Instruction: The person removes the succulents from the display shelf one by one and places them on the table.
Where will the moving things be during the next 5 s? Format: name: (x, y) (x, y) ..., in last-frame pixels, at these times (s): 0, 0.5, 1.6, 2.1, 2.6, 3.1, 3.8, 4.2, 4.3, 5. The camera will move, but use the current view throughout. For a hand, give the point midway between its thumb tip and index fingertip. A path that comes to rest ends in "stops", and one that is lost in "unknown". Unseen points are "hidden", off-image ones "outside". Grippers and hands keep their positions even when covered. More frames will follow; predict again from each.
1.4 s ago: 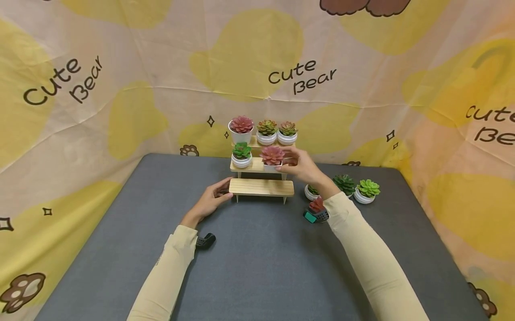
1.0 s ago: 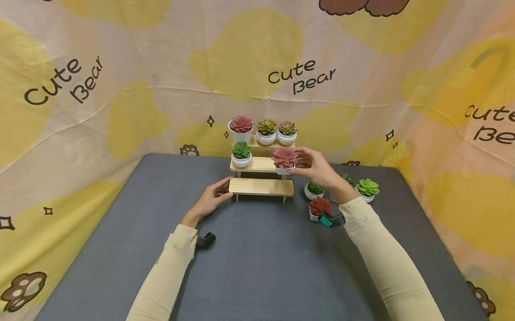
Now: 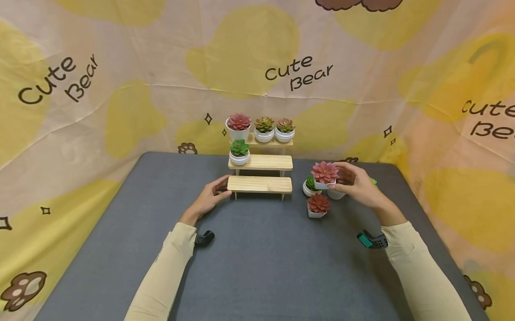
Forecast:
pink succulent in white angular pot: (324, 175) (341, 190) (346, 208) stops
right hand: (328, 176) (345, 191) (350, 209) (351, 208) (358, 206) (365, 196) (334, 176) (311, 167) (305, 164) (275, 161)

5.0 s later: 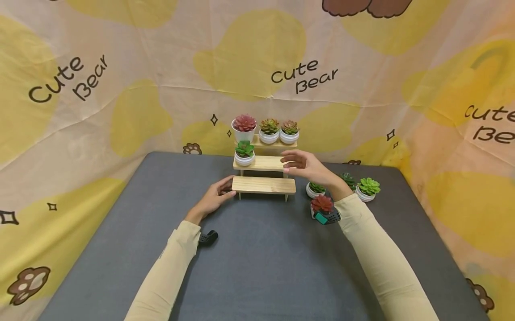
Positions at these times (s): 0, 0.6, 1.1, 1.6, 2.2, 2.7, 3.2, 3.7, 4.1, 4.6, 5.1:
green succulent in round white pot: (245, 153) (245, 153) (245, 153) (245, 153) (244, 153) (244, 152) (246, 155) (257, 159) (263, 160) (278, 163) (299, 168)
right hand: (280, 162) (266, 157) (261, 152) (251, 153) (244, 152) (242, 152) (243, 154) (254, 158) (261, 159) (275, 163) (299, 166)

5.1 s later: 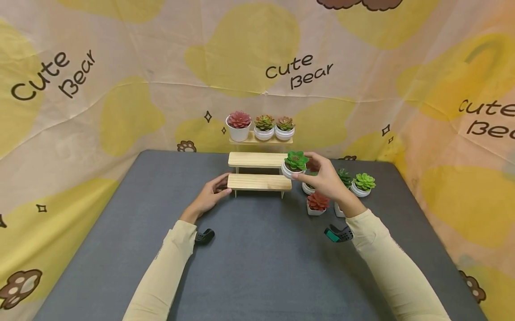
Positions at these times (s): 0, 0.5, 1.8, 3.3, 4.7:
green succulent in round white pot: (295, 165) (315, 170) (366, 186) (375, 204) (374, 206)
right hand: (295, 164) (313, 168) (366, 188) (375, 205) (375, 207)

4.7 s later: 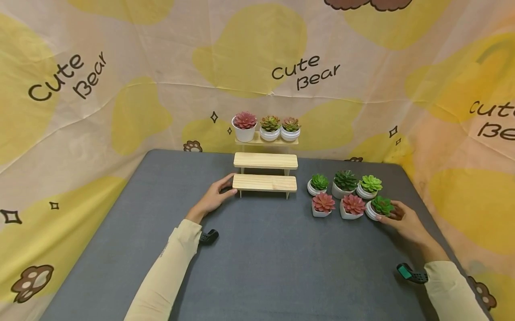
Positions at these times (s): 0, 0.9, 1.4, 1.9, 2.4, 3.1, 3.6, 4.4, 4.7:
right hand: (381, 209) (399, 199) (389, 185) (365, 172) (339, 162) (322, 154) (313, 152) (300, 140) (295, 131)

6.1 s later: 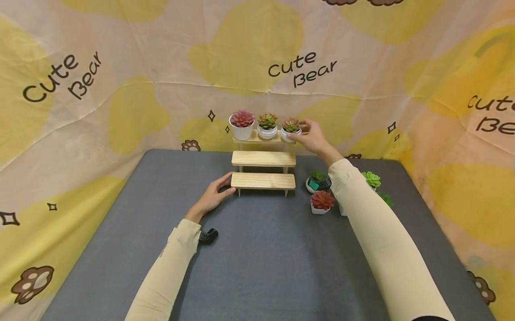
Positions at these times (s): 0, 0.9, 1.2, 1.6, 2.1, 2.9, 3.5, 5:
orange-brown succulent in round white pot: (291, 130) (301, 133) (302, 140) (307, 148) (312, 164) (325, 183) (326, 201) (327, 228)
right hand: (289, 128) (299, 132) (301, 138) (306, 148) (311, 163) (324, 183) (325, 201) (325, 229)

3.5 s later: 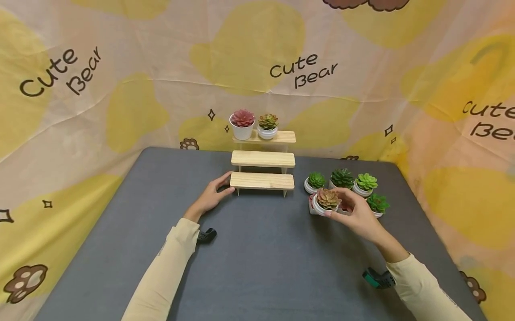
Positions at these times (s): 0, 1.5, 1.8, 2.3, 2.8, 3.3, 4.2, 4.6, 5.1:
orange-brown succulent in round white pot: (326, 202) (326, 229) stops
right hand: (324, 202) (323, 229) (323, 229) (330, 222) (335, 198) (312, 171) (283, 134) (279, 128) (272, 125)

